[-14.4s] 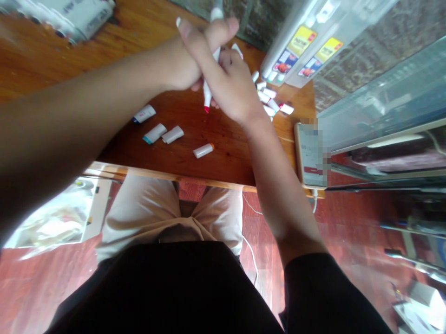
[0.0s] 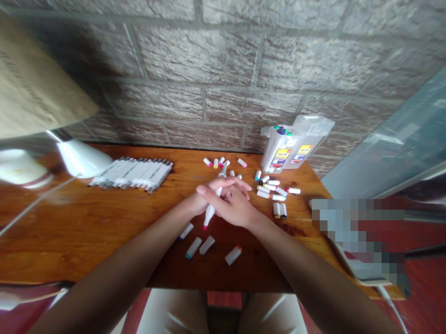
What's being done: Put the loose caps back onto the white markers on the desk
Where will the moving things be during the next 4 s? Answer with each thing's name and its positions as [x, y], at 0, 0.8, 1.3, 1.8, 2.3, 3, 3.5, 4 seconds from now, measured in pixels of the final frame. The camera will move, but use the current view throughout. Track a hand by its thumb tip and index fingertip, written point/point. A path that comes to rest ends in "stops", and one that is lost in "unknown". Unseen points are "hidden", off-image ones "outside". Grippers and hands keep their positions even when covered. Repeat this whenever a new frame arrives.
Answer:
right hand: [196, 190]/[213, 207] [195, 191]/[213, 211] [197, 188]/[214, 213] [202, 184]/[219, 213] stops

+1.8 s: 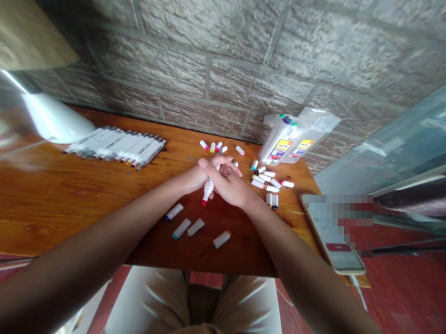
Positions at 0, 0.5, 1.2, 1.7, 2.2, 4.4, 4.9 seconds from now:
right hand: [197, 163]/[211, 196] [199, 161]/[210, 196] [199, 163]/[208, 195] [198, 162]/[209, 197] [198, 162]/[208, 196] [195, 175]/[200, 195] [195, 178]/[205, 188]

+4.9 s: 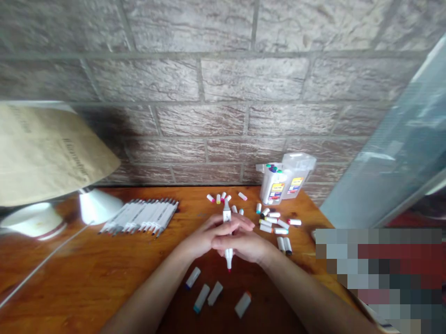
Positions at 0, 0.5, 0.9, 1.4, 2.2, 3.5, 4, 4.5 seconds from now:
white marker with red tip: [228, 236] [234, 232] [230, 233] [231, 234] [203, 216] [229, 220] stops
left hand: [238, 223]/[250, 232] [237, 218]/[246, 229] [234, 223]/[235, 233] [230, 222]/[238, 236] [201, 196]/[210, 206] [226, 214]/[230, 222] [227, 209]/[222, 228] [228, 211]/[224, 228]
right hand: [211, 243]/[220, 246] [224, 228]/[224, 243] [221, 240]/[223, 242] [224, 241]/[224, 251] [262, 188]/[237, 187] [228, 219]/[232, 225] stops

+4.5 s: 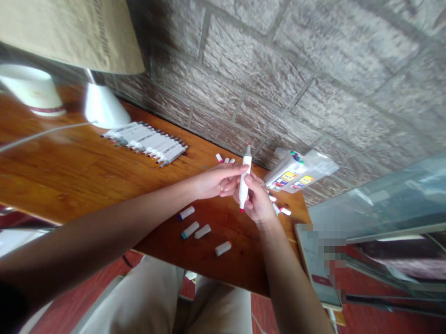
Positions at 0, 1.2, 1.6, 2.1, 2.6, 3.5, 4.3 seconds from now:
white marker with red tip: [245, 180] [290, 173] [279, 176] [265, 178] [284, 174] [277, 175] [280, 176]
white cap with red end: [232, 161] [232, 161] [232, 161] hidden hidden [239, 169] [237, 169]
left hand: [250, 169]/[233, 184] [222, 168]/[219, 159] [225, 176]/[225, 162] [232, 181]/[242, 170] [240, 169]/[236, 170] [239, 174]/[245, 170] [240, 171]/[244, 167]
right hand: [243, 177]/[237, 184] [290, 165]/[282, 164] [272, 165]/[263, 168] [258, 167]/[251, 169] [292, 164]/[269, 168] [272, 166]/[263, 172] [278, 164]/[269, 168]

